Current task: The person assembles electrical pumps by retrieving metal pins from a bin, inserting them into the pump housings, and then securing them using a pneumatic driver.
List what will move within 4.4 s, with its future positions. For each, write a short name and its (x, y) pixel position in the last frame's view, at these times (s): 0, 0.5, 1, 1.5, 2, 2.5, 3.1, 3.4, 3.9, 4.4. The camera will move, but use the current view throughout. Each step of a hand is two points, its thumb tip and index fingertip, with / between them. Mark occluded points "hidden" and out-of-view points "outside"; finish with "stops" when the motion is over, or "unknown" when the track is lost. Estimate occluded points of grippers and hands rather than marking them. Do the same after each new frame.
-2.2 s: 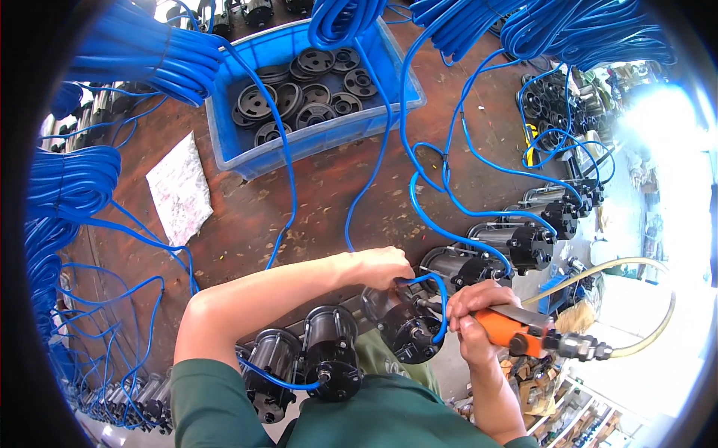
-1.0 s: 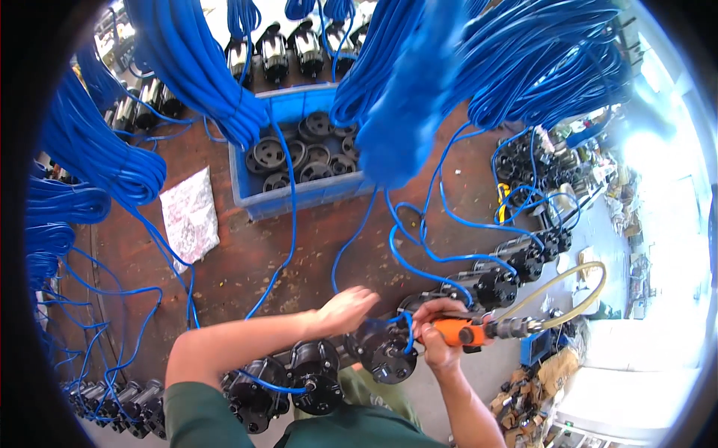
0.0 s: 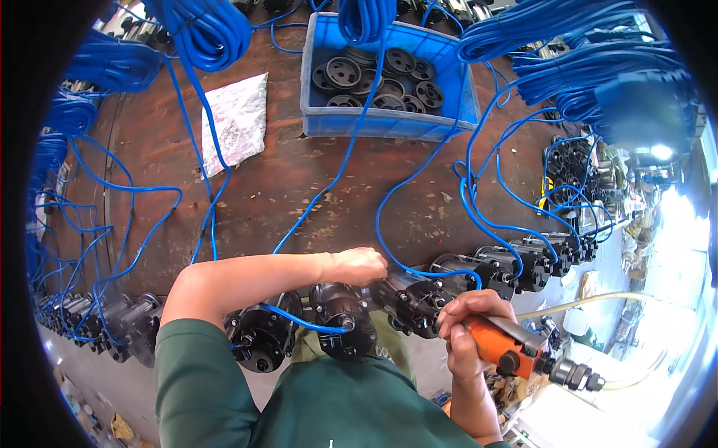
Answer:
orange pneumatic driver with air hose: (501, 345) (468, 332) (594, 415) (554, 362) (532, 334) (510, 316) (502, 336) (470, 328) (464, 298) (531, 300)
left hand: (373, 280)/(374, 278) (372, 278)/(370, 275) (446, 367)/(447, 366) (419, 281)/(419, 278) (419, 280)/(422, 276) (409, 316)/(400, 308) (429, 300)/(376, 308) (426, 285)/(372, 286) (427, 297)/(391, 266) (415, 299)/(373, 294)
right hand: (455, 323)/(470, 301) (424, 311)/(426, 293) (576, 409)/(608, 395) (529, 356)/(544, 337) (502, 331)/(509, 308) (474, 316)/(479, 306) (456, 345)/(449, 329) (428, 337)/(420, 329) (422, 300)/(421, 284) (473, 313)/(475, 289)

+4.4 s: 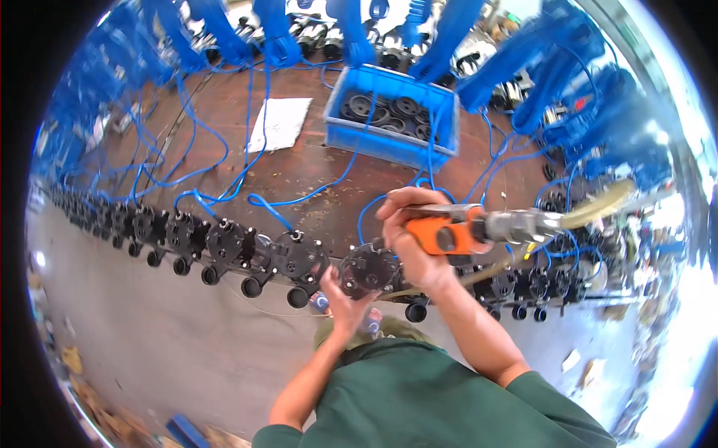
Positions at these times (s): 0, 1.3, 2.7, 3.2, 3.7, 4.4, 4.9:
orange pneumatic driver with air hose: (445, 232) (438, 211) (581, 330) (556, 318) (503, 270) (500, 264) (497, 274)
left hand: (375, 291)/(337, 271) (397, 295)/(394, 289) (410, 255)/(417, 253) (428, 271)/(431, 280) (417, 275)/(419, 273) (388, 274)/(396, 274) (396, 278)/(400, 276)
right hand: (386, 230)/(383, 197) (413, 224)/(413, 202) (552, 313)/(571, 306) (527, 299)/(542, 292) (479, 250)/(482, 244) (472, 248)/(481, 234) (459, 260)/(471, 244)

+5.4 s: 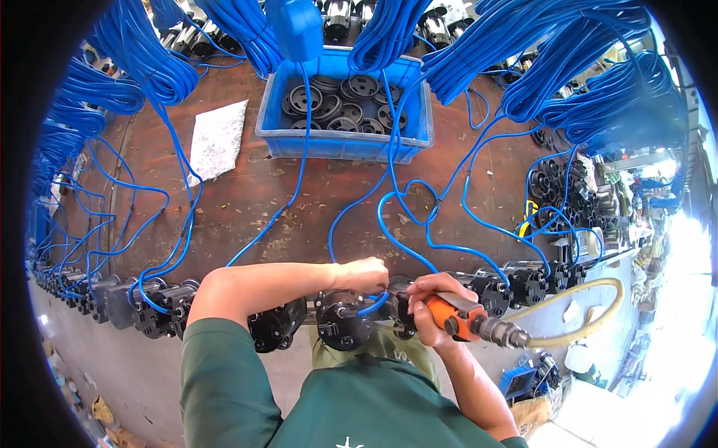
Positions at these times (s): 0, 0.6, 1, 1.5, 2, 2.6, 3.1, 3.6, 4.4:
orange pneumatic driver with air hose: (455, 316) (464, 303) (586, 366) (533, 327) (517, 319) (501, 316) (486, 340) (472, 303) (490, 265)
small metal wrench: hidden (359, 359) (389, 331) (411, 309) (412, 309) hidden hidden hidden hidden
left hand: (380, 291)/(380, 288) (364, 342)/(368, 335) (420, 305)/(429, 306) (420, 297)/(425, 296) (418, 298)/(425, 295) (417, 306)/(417, 302) (420, 301)/(374, 295) (423, 308)/(382, 284) (415, 319)/(413, 316)
right hand: (418, 300)/(419, 288) (425, 311)/(431, 287) (561, 361)/(579, 331) (504, 326)/(507, 297) (485, 320)/(487, 295) (465, 320)/(466, 308) (442, 347)/(434, 329) (428, 309)/(421, 281) (467, 276)/(470, 258)

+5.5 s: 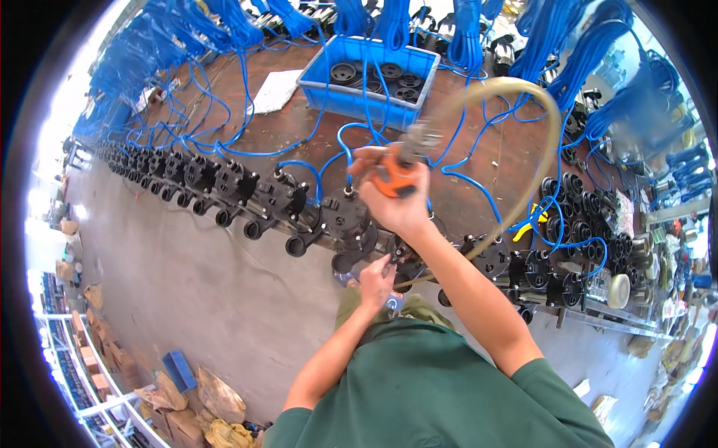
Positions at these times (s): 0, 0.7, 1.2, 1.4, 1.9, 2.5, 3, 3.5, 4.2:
orange pneumatic driver with air hose: (396, 176) (424, 223) (514, 256) (524, 290) (536, 311) (482, 236) (482, 227) (492, 229) (438, 217)
small metal wrench: (387, 267) (392, 265) (360, 190) hidden hidden hidden hidden hidden hidden
left hand: (394, 267)/(389, 256) (396, 264)/(394, 258) (369, 192)/(368, 187) (374, 196)/(374, 194) (413, 236)/(421, 247) (415, 242)/(419, 243) (424, 245)/(424, 242) (394, 238)/(400, 239) (398, 241)/(397, 239)
right hand: (365, 183)/(360, 158) (394, 232)/(387, 216) (470, 231)/(474, 216) (485, 259)/(499, 245) (504, 280)/(524, 281) (460, 213)/(468, 204) (456, 210)/(466, 197) (462, 204)/(483, 191) (412, 203)/(414, 191)

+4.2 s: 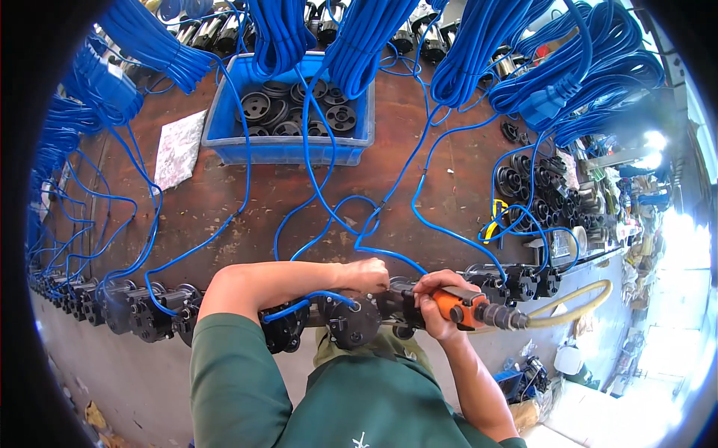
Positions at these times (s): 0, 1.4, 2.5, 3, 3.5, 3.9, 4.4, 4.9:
orange pneumatic driver with air hose: (458, 306) (539, 336) (488, 309) (472, 320) (486, 328) (478, 325) (466, 286) (518, 267)
left hand: (384, 292)/(380, 290) (409, 298)/(415, 294) (400, 327)/(387, 328) (416, 304)/(372, 296) (435, 305)/(388, 292) (432, 305)/(394, 294) (436, 305)/(398, 295) (416, 307)/(387, 294)
right hand: (423, 294)/(422, 282) (514, 339)/(516, 311) (457, 317)/(454, 305) (433, 329)/(427, 310) (443, 336)/(438, 319) (439, 332)/(437, 318) (423, 293)/(420, 276) (486, 274)/(485, 257)

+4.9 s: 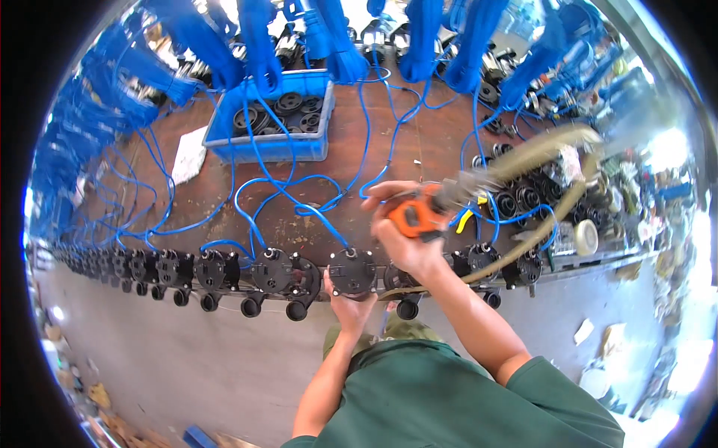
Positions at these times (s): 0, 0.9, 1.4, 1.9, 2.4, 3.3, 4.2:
orange pneumatic driver with air hose: (417, 215) (399, 260) (457, 271) (435, 266) (544, 278) (542, 294) (478, 253)
small metal wrench: hidden hidden (392, 292) (394, 293) (367, 284) hidden hidden
left hand: (371, 290)/(339, 272) (391, 297)/(384, 292) (394, 291)/(390, 286) (395, 291)/(393, 287) (375, 274)/(376, 267) (402, 261)/(416, 267) (404, 267)/(411, 266)
right hand: (374, 219)/(368, 200) (372, 276)/(364, 263) (419, 283)/(410, 258) (405, 280)/(399, 267) (496, 270)/(509, 246) (514, 267)/(529, 262) (450, 241)/(459, 224)

